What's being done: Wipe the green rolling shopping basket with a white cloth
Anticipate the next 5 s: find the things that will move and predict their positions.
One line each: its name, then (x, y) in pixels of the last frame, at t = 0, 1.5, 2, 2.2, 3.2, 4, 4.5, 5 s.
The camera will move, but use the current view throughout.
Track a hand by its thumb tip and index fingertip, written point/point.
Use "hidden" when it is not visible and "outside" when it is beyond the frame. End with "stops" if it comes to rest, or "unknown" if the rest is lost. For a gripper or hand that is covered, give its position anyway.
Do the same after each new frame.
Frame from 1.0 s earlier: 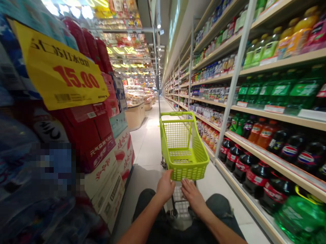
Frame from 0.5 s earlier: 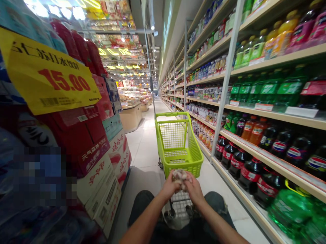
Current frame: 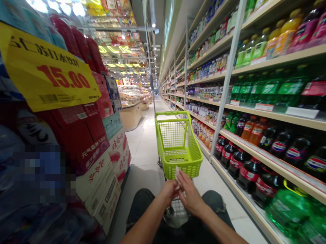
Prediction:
white cloth: (178, 174) (189, 174) (171, 175) (166, 165) (171, 173) (192, 168) (195, 177) (169, 166)
left hand: (181, 185)/(181, 182) (167, 185)/(171, 176) (160, 186)/(163, 176) (163, 187)/(166, 177) (171, 174)/(169, 173) (174, 175)/(173, 171) (176, 185)/(175, 179) (170, 171)/(171, 171)
right hand: (183, 190)/(176, 177) (194, 182)/(186, 176) (175, 184)/(168, 182) (172, 178)/(165, 175) (175, 170)/(172, 165) (194, 178)/(186, 172) (198, 182)/(190, 177) (171, 176)/(164, 169)

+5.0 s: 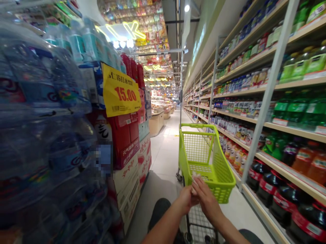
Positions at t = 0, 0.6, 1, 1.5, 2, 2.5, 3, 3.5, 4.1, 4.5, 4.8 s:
white cloth: (195, 180) (195, 177) (212, 178) (235, 186) (214, 182) (196, 192) (213, 200) (223, 200) (233, 184) (223, 188) (220, 207)
left hand: (196, 185)/(197, 186) (189, 194)/(189, 190) (195, 198)/(198, 189) (208, 206)/(209, 193) (192, 203)/(193, 190) (184, 198)/(184, 186) (196, 202)/(197, 188) (202, 202)/(203, 188) (199, 203)/(200, 188) (195, 201)/(196, 187) (193, 201)/(195, 187)
right hand: (198, 192)/(191, 182) (200, 192)/(192, 186) (217, 198)/(208, 190) (238, 197)/(228, 184) (217, 197)/(210, 190) (196, 202)/(191, 200) (214, 210)/(207, 205) (227, 207)/(217, 200) (236, 199)/(226, 188) (228, 203)/(218, 194) (221, 210)/(213, 204)

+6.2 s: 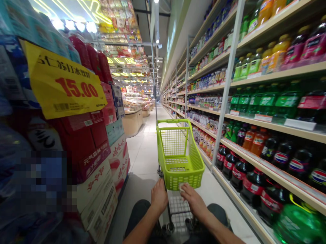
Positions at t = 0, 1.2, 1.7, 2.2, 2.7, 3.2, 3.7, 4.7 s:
white cloth: (182, 189) (177, 170) (175, 170) (181, 171) (197, 174) (197, 171) (200, 169) (177, 177)
left hand: (162, 191)/(164, 180) (169, 180)/(173, 171) (167, 182)/(172, 173) (166, 183)/(169, 173) (165, 184)/(169, 173) (166, 186)/(170, 174) (167, 186)/(170, 174) (169, 185)/(171, 173)
right hand: (185, 194)/(180, 195) (178, 175)/(172, 171) (182, 178)/(175, 173) (187, 178)/(180, 173) (199, 175)/(192, 168) (201, 173)/(195, 163) (200, 174)/(196, 162) (184, 177)/(178, 171)

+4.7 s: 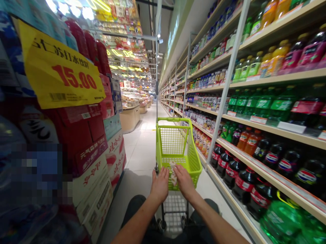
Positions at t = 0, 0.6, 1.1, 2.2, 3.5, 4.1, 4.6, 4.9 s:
green rolling shopping basket: (178, 156) (178, 156) (178, 155) (173, 161) (166, 164) (165, 161) stops
white cloth: (174, 174) (190, 168) (187, 172) (201, 172) (142, 150) (156, 157) (176, 161) (190, 162)
left hand: (166, 182)/(168, 171) (165, 183)/(169, 171) (168, 173)/(169, 173) (171, 170)/(176, 159) (128, 156)/(131, 142) (143, 160)/(147, 147) (150, 165)/(154, 151) (150, 165)/(154, 150)
right hand: (181, 175)/(175, 168) (193, 172)/(187, 164) (191, 176)/(184, 167) (207, 178)/(201, 169) (147, 152)/(143, 146) (162, 158)/(158, 152) (182, 163)/(177, 156) (194, 166)/(189, 157)

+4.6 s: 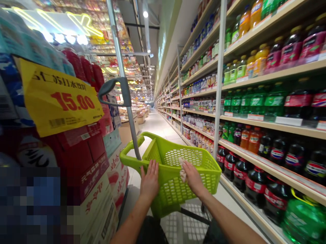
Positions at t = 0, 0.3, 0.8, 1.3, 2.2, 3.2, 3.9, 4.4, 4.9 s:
green rolling shopping basket: (172, 172) (171, 172) (170, 171) (174, 174) (171, 180) (176, 174) (174, 171) stops
white cloth: (183, 171) (197, 170) (200, 170) (192, 171) (126, 127) (159, 196) (184, 186) (196, 191) (212, 184)
left hand: (156, 179)/(158, 163) (156, 179)/(158, 163) (156, 179)/(158, 163) (156, 179)/(158, 163) (128, 176)/(132, 158) (150, 176)/(152, 160) (172, 183)/(176, 168) (187, 184)/(189, 171) (198, 188)/(199, 174)
right hand: (189, 173)/(183, 165) (202, 174)/(195, 165) (205, 176)/(199, 166) (196, 174)/(190, 166) (130, 135)/(124, 131) (162, 189)/(155, 187) (190, 188)/(183, 182) (203, 192)/(194, 186) (218, 191)/(210, 182)

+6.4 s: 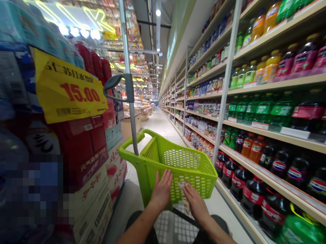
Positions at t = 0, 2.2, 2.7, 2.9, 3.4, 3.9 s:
white cloth: (184, 194) (148, 165) (160, 167) (162, 163) (166, 162) (169, 168)
left hand: (169, 188)/(172, 174) (129, 168)/(137, 153) (136, 170)/(143, 155) (137, 171)/(145, 156) (138, 170)/(147, 156) (152, 171)/(155, 159)
right hand: (190, 192)/(181, 184) (151, 164)/(147, 155) (165, 167)/(160, 157) (166, 167)/(161, 156) (170, 163)/(166, 157) (171, 167)/(168, 164)

